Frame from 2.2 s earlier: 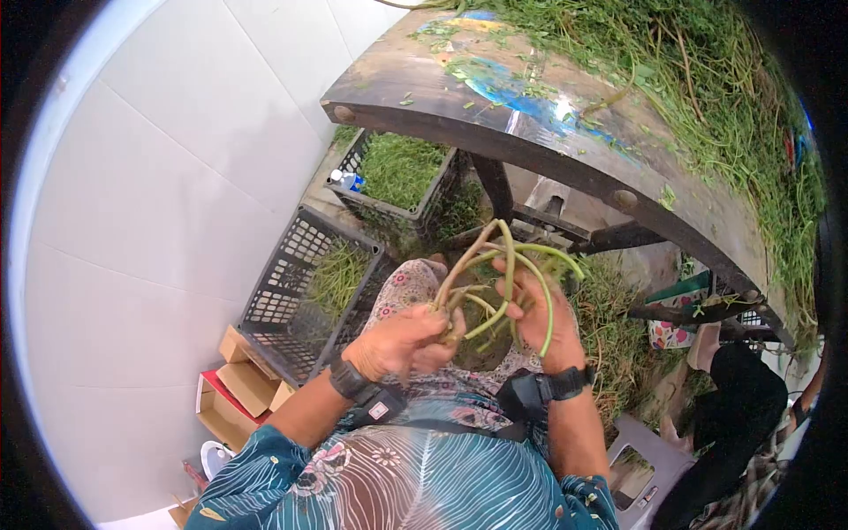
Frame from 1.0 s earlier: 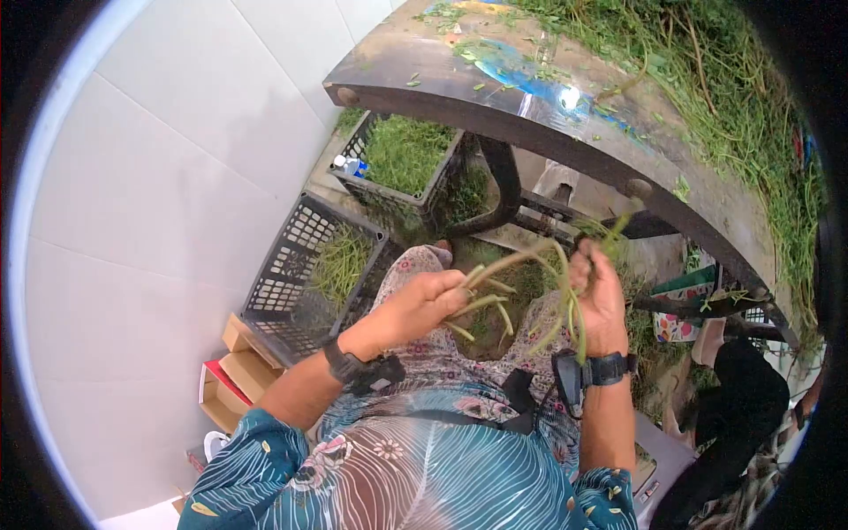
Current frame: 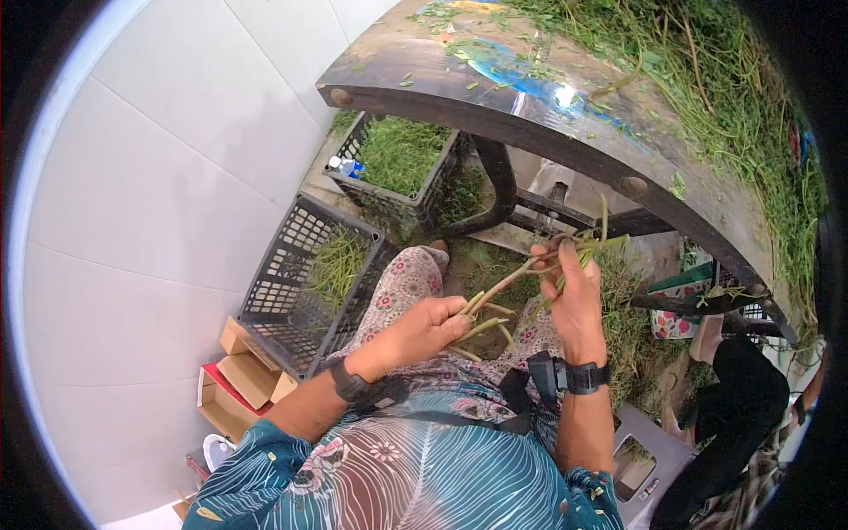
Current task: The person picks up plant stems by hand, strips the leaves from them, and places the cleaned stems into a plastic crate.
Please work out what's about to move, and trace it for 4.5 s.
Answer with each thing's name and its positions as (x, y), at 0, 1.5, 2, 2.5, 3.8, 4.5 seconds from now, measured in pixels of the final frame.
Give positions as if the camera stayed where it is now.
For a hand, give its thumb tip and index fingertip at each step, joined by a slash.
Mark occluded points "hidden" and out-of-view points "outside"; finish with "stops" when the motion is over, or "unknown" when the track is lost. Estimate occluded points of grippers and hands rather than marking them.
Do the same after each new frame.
bunch of green plant stems: (504, 289) (512, 271) (524, 292) (511, 287) (464, 305) (441, 293)
left hand: (469, 323)/(463, 332) (527, 259)/(539, 235) (490, 312)/(492, 275) (491, 326)/(504, 308) (455, 312)/(445, 328) (439, 306)/(431, 310)
right hand: (567, 242)/(549, 250) (509, 300)/(499, 304) (526, 281)/(505, 290) (499, 284)/(486, 281) (602, 280)/(597, 278) (575, 303)/(570, 298)

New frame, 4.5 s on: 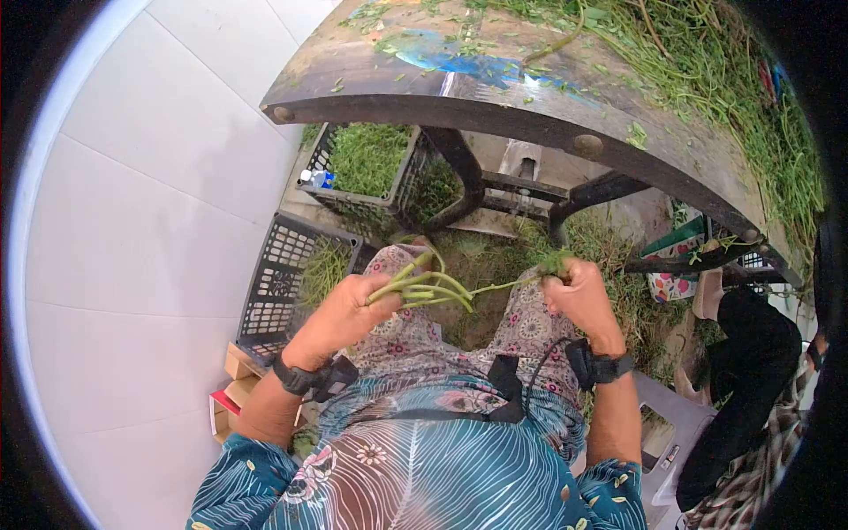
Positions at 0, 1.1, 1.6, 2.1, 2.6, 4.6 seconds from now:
bunch of green plant stems: (413, 288) (342, 256) (247, 286) (299, 284) hidden hidden
left hand: (404, 301)/(400, 306) (330, 263)/(341, 254) (247, 282)/(248, 283) (253, 284)/(265, 288) (322, 302)/(336, 301) (379, 277)/(395, 278)
right hand: (553, 278)/(547, 273) (508, 269)/(504, 259) (493, 275)/(489, 266) (486, 285)/(480, 275) (461, 285)/(456, 276) unknown

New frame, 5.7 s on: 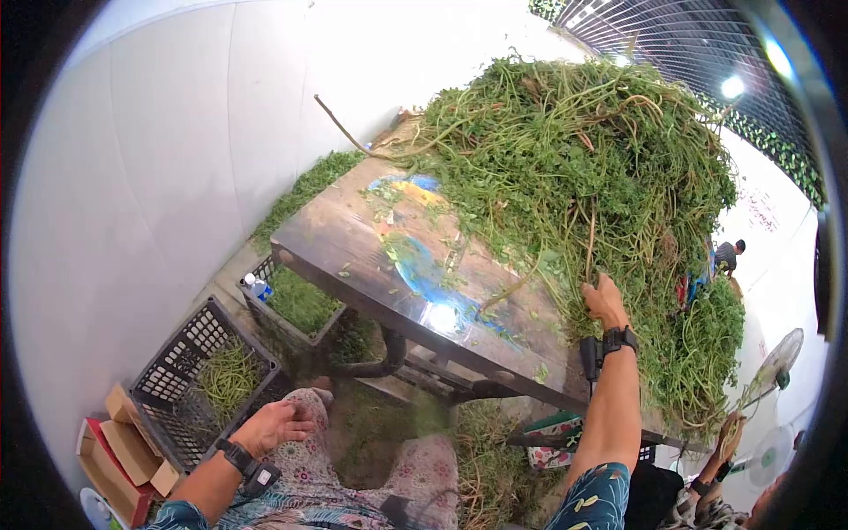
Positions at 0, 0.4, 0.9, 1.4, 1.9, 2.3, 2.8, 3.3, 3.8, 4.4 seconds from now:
long branching plant stem: (522, 281) (522, 281) (521, 288) (531, 342) (486, 407) (362, 427) (368, 439) (353, 446) (351, 455) (352, 462)
left hand: (294, 407)/(302, 408) (294, 403)/(302, 408) (292, 405)/(299, 407) (300, 412)/(307, 412) (333, 420)/(345, 419) (373, 431)/(380, 432) (370, 451)/(369, 459) (350, 459)/(350, 466) (351, 464)/(346, 470) (357, 466)/(351, 474)
right hand: (583, 287)/(598, 279) (581, 283)/(587, 277) (522, 303)/(518, 288) (519, 362)/(518, 342) (440, 462)/(439, 449) (357, 494)/(353, 481) (400, 439)/(394, 435) (387, 457)/(384, 446) (390, 453)/(385, 442) (370, 461)/(368, 453)

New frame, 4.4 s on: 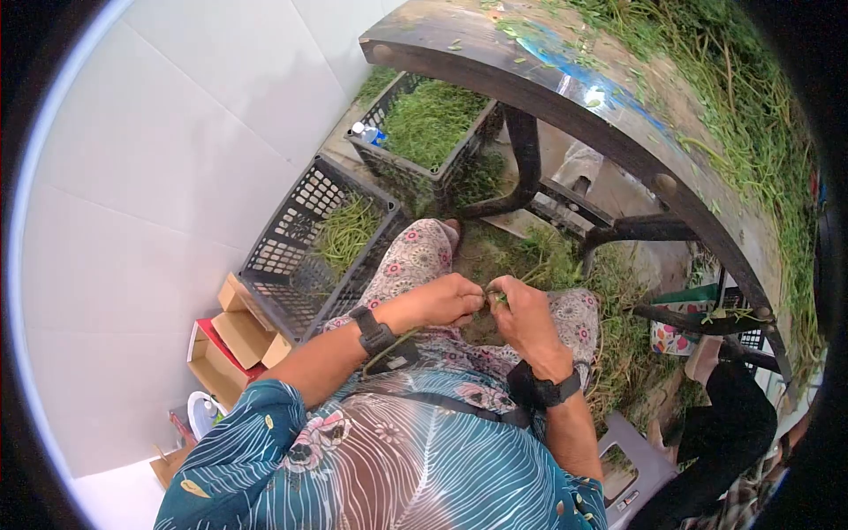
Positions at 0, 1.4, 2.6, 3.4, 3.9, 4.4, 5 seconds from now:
long branching plant stem: (474, 299) (474, 294) (481, 302) (479, 293) (446, 275) (460, 264) (452, 284)
left hand: (479, 304)/(471, 316) (468, 302)/(464, 304) (474, 306)/(466, 318) (466, 302)/(466, 309) (416, 288)/(431, 269) (440, 276)/(454, 255) (502, 301)/(502, 289)
right hand: (496, 298)/(495, 286) (544, 286)/(544, 277) (555, 293)/(547, 288) (607, 277)/(599, 271) (557, 291)/(546, 281) (541, 297)/(530, 288) (530, 299)/(531, 285)

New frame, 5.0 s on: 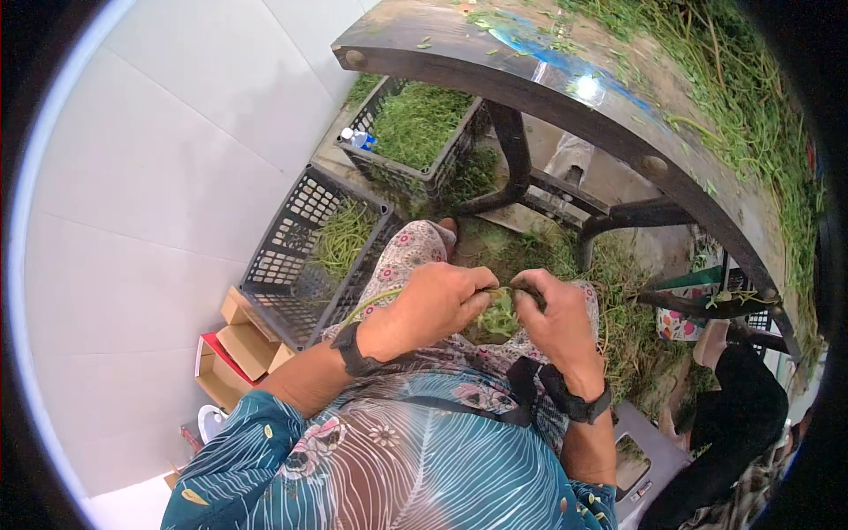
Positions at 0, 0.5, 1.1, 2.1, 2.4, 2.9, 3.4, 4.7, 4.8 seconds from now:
long branching plant stem: (444, 285) (431, 270) (440, 294) (434, 288) (434, 288) (429, 294) (407, 308) (434, 277) (419, 284)
left hand: (491, 301)/(492, 288) (463, 271)/(467, 279) (482, 295)/(482, 292) (479, 288)/(479, 297) (480, 290)/(482, 289) (482, 300)/(479, 319) (479, 319)/(470, 323) (482, 277)/(489, 283) (477, 272)/(484, 278)
right hand: (521, 296)/(522, 281) (567, 268)/(557, 258) (505, 302)/(505, 286) (504, 298)/(493, 298) (498, 303)/(492, 297) (537, 279)/(527, 267) (493, 303)/(490, 286) (518, 302)/(518, 280) (517, 306)/(514, 284)

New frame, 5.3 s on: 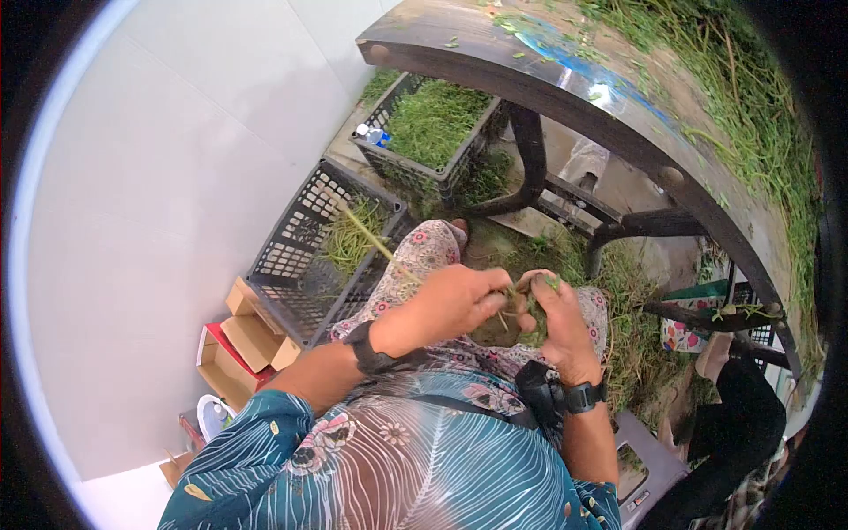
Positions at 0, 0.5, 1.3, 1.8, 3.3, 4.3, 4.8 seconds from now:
long branching plant stem: (417, 278) (409, 264) (367, 267) (371, 241) (457, 247) (521, 244) (525, 249)
left hand: (498, 298)/(503, 289) (501, 315)/(503, 305) (449, 297)/(454, 290) (469, 297)/(478, 284) (376, 178)/(387, 181) (414, 226)/(415, 244) (399, 198)/(411, 213)
right hand: (533, 283)/(520, 284) (547, 277)/(534, 276) (494, 226)/(499, 207) (428, 276)/(417, 260) (495, 294)/(482, 288) (558, 248)/(552, 246) (561, 246)/(552, 246)

